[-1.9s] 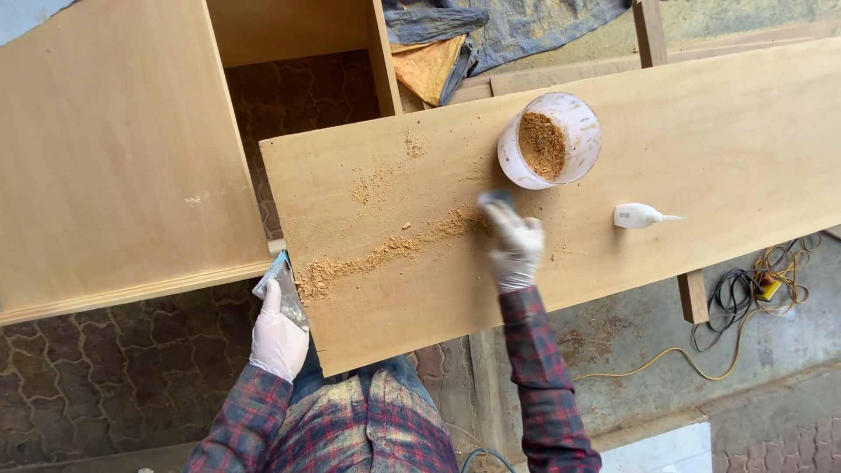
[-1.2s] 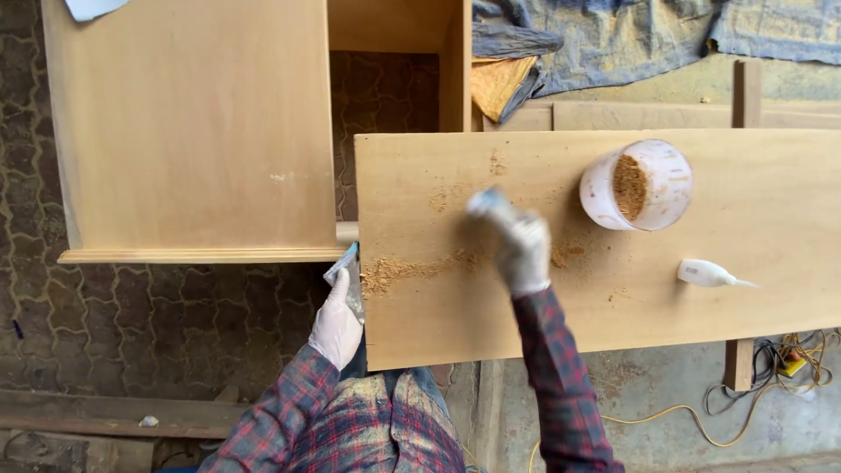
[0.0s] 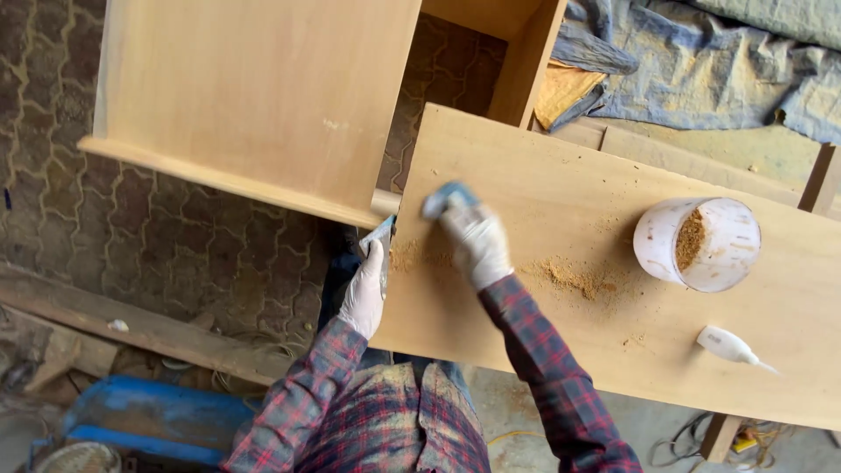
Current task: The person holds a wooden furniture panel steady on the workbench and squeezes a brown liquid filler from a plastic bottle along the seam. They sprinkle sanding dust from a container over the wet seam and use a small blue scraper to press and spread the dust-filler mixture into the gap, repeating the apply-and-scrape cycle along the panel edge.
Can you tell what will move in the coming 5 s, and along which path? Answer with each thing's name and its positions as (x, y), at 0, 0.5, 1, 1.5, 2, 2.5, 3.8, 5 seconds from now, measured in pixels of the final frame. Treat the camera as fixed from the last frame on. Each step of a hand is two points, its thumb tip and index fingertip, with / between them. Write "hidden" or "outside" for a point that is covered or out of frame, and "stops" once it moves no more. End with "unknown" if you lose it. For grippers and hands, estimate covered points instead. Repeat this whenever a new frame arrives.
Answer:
small blue scraper: (448, 201) (417, 218) (469, 251) (520, 249) (521, 257) (474, 203) (634, 352) (617, 326)
gray and blue metal scraper: (380, 242) (378, 239) (380, 240) (383, 238) (380, 235) (375, 235) (385, 237) (410, 230)
white plastic squeeze bottle: (728, 346) (728, 346) (728, 346) (728, 346) (728, 346) (728, 346) (728, 346) (490, 288)
left hand: (370, 238)/(393, 230) (368, 235)/(390, 225) (371, 237)/(397, 231) (379, 234)/(405, 234) (377, 230)/(403, 232) (365, 228)/(395, 228) (378, 237)/(397, 234) (407, 226)/(433, 235)
right hand: (443, 209)/(436, 210) (418, 231)/(407, 232) (482, 257)/(471, 260) (516, 272)/(515, 253) (533, 275)/(522, 268) (487, 221)/(472, 213) (620, 356)/(626, 352) (490, 299)/(505, 282)

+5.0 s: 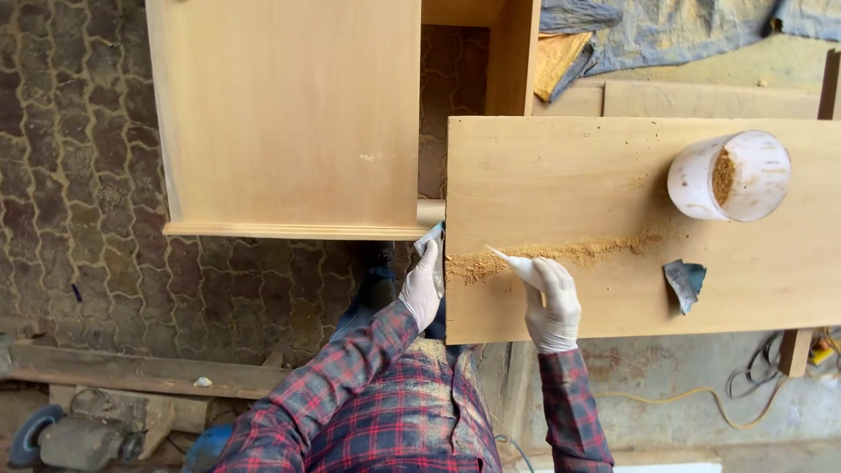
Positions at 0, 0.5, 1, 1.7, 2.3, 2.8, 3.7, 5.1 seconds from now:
gray and blue metal scraper: (432, 243) (411, 244) (411, 243) (408, 243) (405, 240) (402, 242) (396, 244) (396, 248)
white plastic squeeze bottle: (526, 269) (464, 251) (462, 249) (466, 246) (486, 251) (502, 251) (537, 246) (569, 242)
left hand: (429, 241)/(454, 239) (403, 239)/(428, 241) (402, 235)/(423, 229) (398, 236)/(420, 229) (395, 237)/(419, 233) (392, 236)/(412, 227) (384, 239)/(408, 229) (383, 241)/(402, 233)
right hand: (529, 279)/(537, 260) (480, 263)/(473, 243) (478, 262)/(469, 241) (482, 259)/(476, 239) (501, 264)/(499, 244) (516, 262)/(514, 244) (550, 259)/(552, 239) (582, 257)/(585, 235)

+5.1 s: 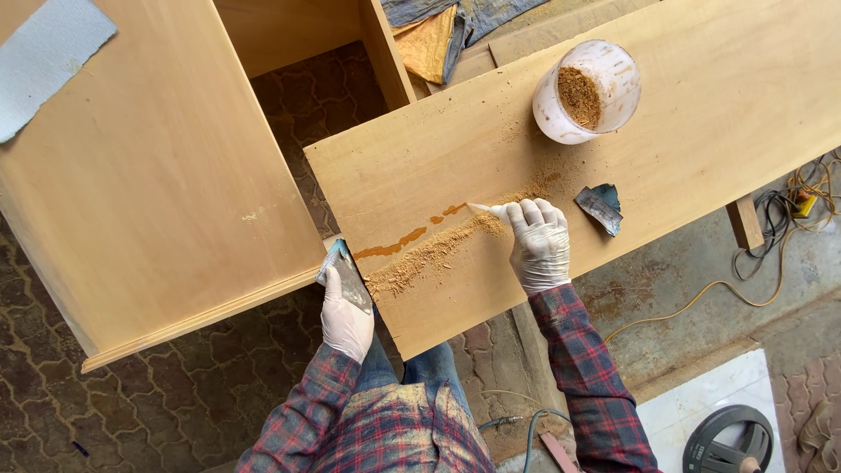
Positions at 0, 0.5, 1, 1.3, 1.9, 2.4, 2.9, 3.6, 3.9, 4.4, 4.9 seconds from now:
white plastic squeeze bottle: (502, 213) (517, 206) (534, 198) (479, 225) (446, 233) (460, 226) (481, 219) (504, 211) (515, 205) (453, 238) (403, 253)
right hand: (519, 223)/(513, 202) (533, 216)/(528, 196) (552, 208)/(547, 189) (494, 228)/(492, 214) (467, 241)/(455, 222) (481, 233)/(471, 214) (499, 228)/(490, 209) (523, 220)/(515, 200) (532, 216)/(526, 196) (472, 239)/(464, 227) (430, 258)/(412, 240)

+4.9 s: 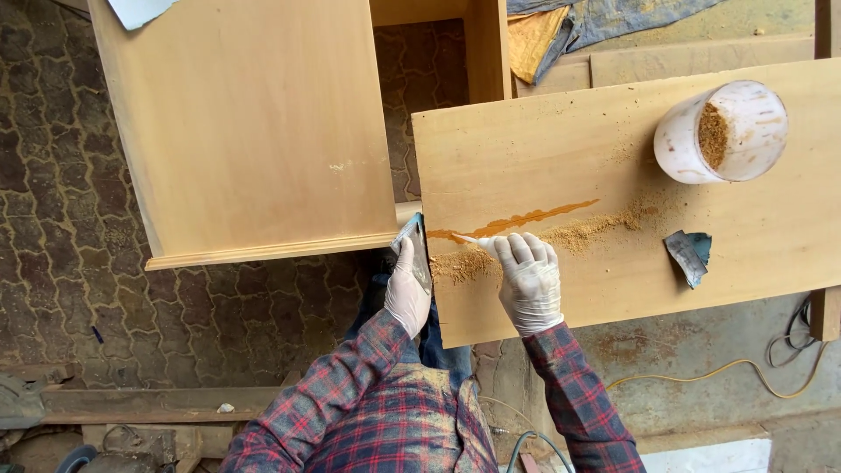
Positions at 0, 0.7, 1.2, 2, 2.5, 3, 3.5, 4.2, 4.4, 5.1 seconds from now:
small blue scraper: (689, 255) (689, 255) (689, 255) (689, 255) (584, 237) (607, 212) (576, 207) (555, 218) stops
gray and blue metal scraper: (414, 243) (414, 244) (412, 241) (415, 262) (426, 268) (425, 265) (420, 261) stops
white plastic squeeze bottle: (489, 246) (521, 244) (590, 251) (795, 232) stops
left hand: (400, 241)/(426, 233) (402, 241)/(428, 230) (403, 242)/(422, 229) (409, 272)/(421, 256) (424, 282)/(430, 261) (424, 277)/(430, 259) (420, 274)/(426, 254) stops
right hand: (508, 259)/(499, 236) (541, 258)/(534, 235) (589, 258)/(607, 243) (676, 281)/(722, 262) (616, 254)/(603, 239) (625, 233)/(622, 213) (597, 226)/(583, 209) (571, 237)/(556, 219) (573, 239)/(556, 222) (576, 246)/(564, 225)

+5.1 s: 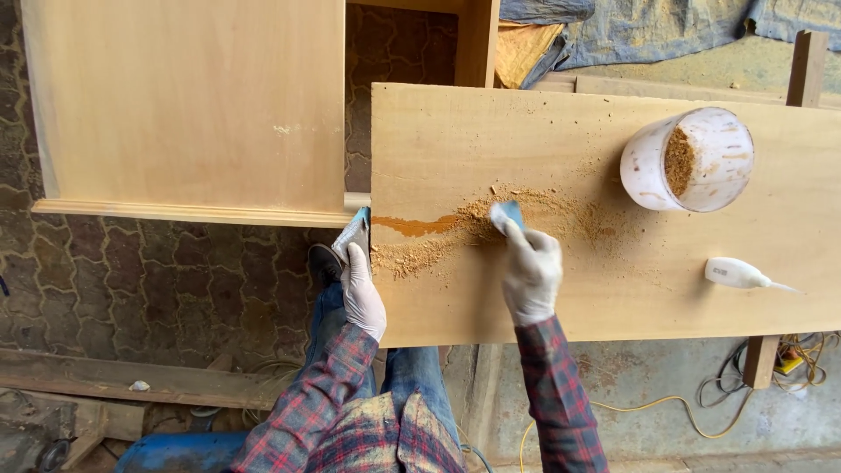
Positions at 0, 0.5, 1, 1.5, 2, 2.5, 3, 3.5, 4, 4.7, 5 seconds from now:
small blue scraper: (506, 217) (487, 240) (433, 243) (463, 220) (446, 236) (405, 230) (421, 210) (409, 235) (402, 205) (399, 187) (404, 200)
left hand: (350, 248)/(366, 239) (348, 248)/(367, 239) (346, 246)/(371, 236) (350, 247)/(368, 235) (343, 246)/(358, 232) (342, 240)/(370, 221) (335, 231)/(370, 217) (342, 229)/(375, 222) (340, 231)/(375, 220) (336, 233)/(365, 219) (339, 230)/(364, 218)
right hand: (520, 247)/(510, 222) (504, 250)/(489, 235) (442, 263)/(427, 248) (471, 237)/(457, 221) (448, 251)/(437, 238) (414, 258)/(392, 234) (419, 231)/(403, 213) (419, 251)/(401, 232) (409, 229)/(386, 206) (408, 209)/(388, 194) (410, 218)/(387, 211)

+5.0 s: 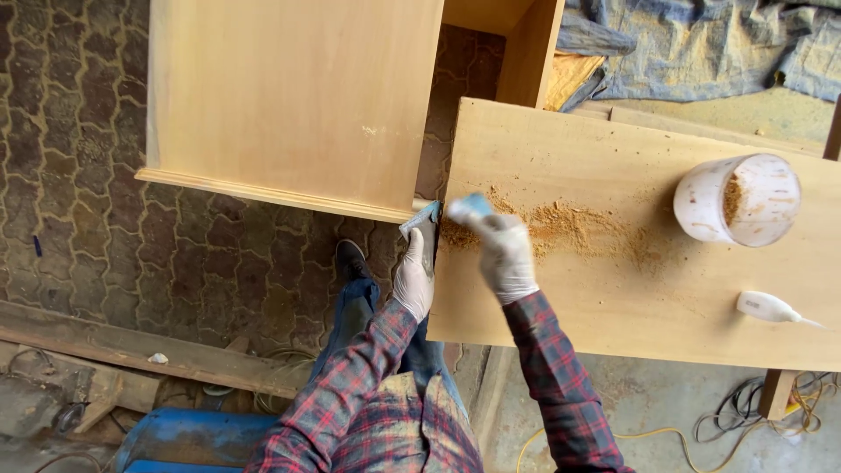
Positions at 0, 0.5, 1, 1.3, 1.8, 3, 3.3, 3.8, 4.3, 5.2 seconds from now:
small blue scraper: (469, 209) (456, 257) (465, 222) (478, 204) (495, 198) (481, 242) (474, 242) (472, 233) (501, 225) (465, 221)
right hand: (481, 226)/(463, 217) (471, 278)/(453, 263) (484, 245)/(464, 228) (495, 222)/(476, 211) (507, 216)/(494, 203) (493, 263)/(479, 246) (487, 263)/(468, 247) (489, 254)/(470, 237) (521, 238)/(501, 230) (482, 236)/(464, 227)

